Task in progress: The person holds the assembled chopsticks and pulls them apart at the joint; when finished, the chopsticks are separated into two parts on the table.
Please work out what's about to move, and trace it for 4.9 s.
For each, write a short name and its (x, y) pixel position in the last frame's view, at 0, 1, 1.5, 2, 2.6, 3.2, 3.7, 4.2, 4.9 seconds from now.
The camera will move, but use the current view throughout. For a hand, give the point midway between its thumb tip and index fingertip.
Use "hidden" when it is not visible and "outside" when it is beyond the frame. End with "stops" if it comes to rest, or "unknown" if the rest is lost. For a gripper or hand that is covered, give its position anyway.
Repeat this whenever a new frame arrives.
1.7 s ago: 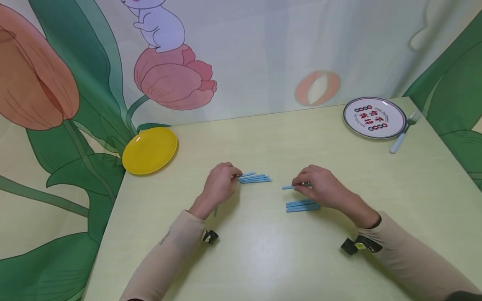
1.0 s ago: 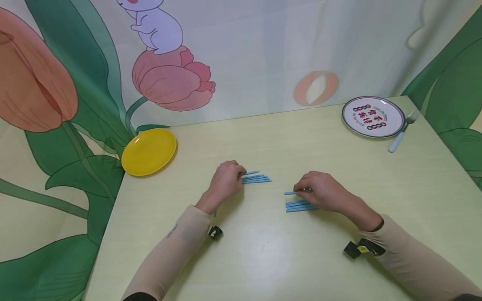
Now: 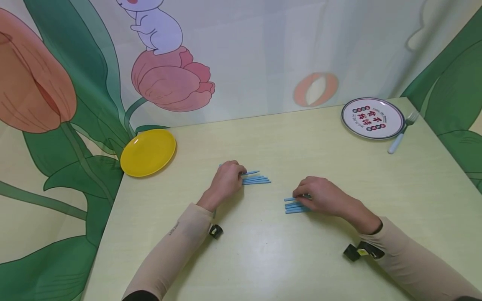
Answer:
left hand: (242, 172) (243, 173) (244, 173) (243, 174) (243, 175) (243, 174) (243, 174) (238, 177) (224, 184)

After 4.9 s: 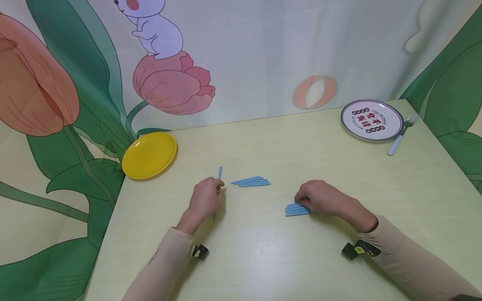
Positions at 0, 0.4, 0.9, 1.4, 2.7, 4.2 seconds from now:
blue chopstick tip half: (215, 212) (215, 212) (215, 212) (217, 202) (216, 195) (234, 182)
blue chopstick handle half: (219, 177) (219, 177) (219, 177) (220, 178) (224, 173) (251, 172)
left hand: (225, 185) (221, 190) (220, 196) (219, 197) (219, 190) (234, 180)
right hand: (293, 200) (294, 200) (295, 200) (294, 200) (294, 200) (283, 182)

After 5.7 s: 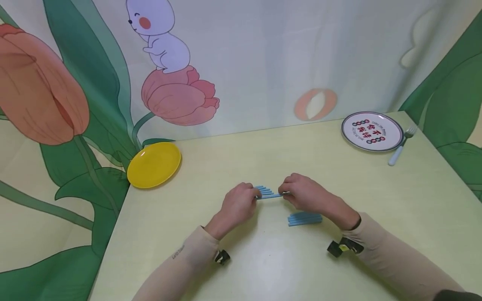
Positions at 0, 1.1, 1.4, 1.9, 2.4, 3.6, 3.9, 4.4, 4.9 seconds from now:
blue chopstick tip half: (261, 197) (232, 183) (244, 186) (244, 186) (246, 183) stops
blue chopstick handle half: (280, 195) (309, 177) (288, 191) (294, 195) (296, 198) (300, 208) stops
left hand: (256, 195) (232, 182) (244, 183) (243, 183) (244, 182) stops
right hand: (279, 193) (306, 177) (288, 188) (292, 192) (293, 196) (297, 204) stops

